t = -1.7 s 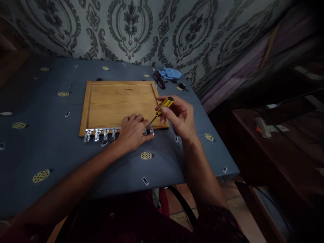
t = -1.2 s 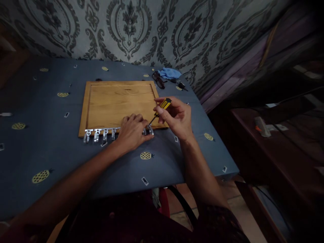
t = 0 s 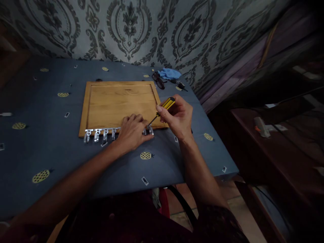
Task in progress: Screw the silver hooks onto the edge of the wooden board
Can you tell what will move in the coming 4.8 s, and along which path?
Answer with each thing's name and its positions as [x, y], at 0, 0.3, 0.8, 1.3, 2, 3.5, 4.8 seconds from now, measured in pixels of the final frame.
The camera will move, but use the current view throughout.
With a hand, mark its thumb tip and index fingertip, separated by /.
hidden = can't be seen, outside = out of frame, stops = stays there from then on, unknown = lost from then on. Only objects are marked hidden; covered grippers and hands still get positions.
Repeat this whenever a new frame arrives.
right hand: [152, 107]/[162, 110] [156, 111]/[156, 106] [152, 110]/[155, 107] [154, 110]/[158, 106] [153, 106]/[163, 111] [158, 106]/[159, 106] [157, 109]/[156, 99]

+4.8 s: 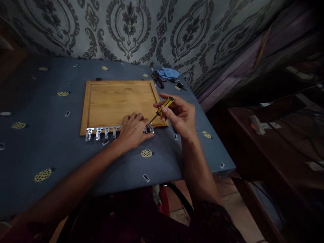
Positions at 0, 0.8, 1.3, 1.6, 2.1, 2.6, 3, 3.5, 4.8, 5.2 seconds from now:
right hand: [159, 108]/[157, 98] [163, 100]/[169, 104] [157, 102]/[164, 105] [155, 104]/[161, 107] [155, 104]/[163, 108] [155, 104]/[164, 108] [155, 104]/[162, 108] [159, 102]/[166, 107] [156, 110]/[156, 105] [162, 103]/[168, 105]

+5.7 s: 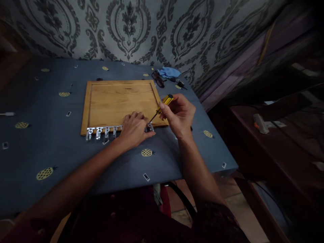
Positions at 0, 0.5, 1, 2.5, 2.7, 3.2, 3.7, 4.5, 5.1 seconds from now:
right hand: [155, 104]/[164, 105] [151, 108]/[158, 106] [156, 109]/[159, 108] [151, 106]/[163, 110] [150, 108]/[163, 110] [149, 111]/[158, 111] [152, 113]/[156, 109] [152, 106]/[163, 110] [152, 112]/[153, 108]

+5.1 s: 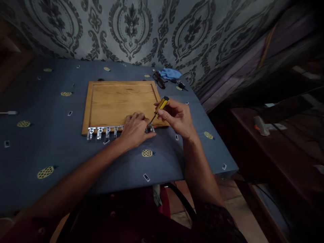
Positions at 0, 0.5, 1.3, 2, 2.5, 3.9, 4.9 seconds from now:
right hand: [153, 112]/[155, 108] [156, 112]/[160, 106] [154, 107]/[165, 110] [154, 112]/[159, 104] [148, 112]/[161, 112] [153, 112]/[154, 108] [152, 108]/[161, 110]

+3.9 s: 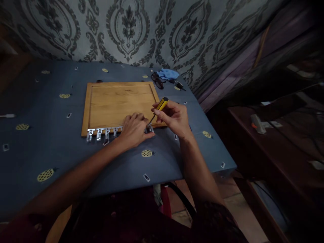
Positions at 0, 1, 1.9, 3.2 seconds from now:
right hand: [151, 112]/[153, 109] [150, 109]/[159, 110] [149, 113]/[159, 113] [151, 112]/[153, 109]

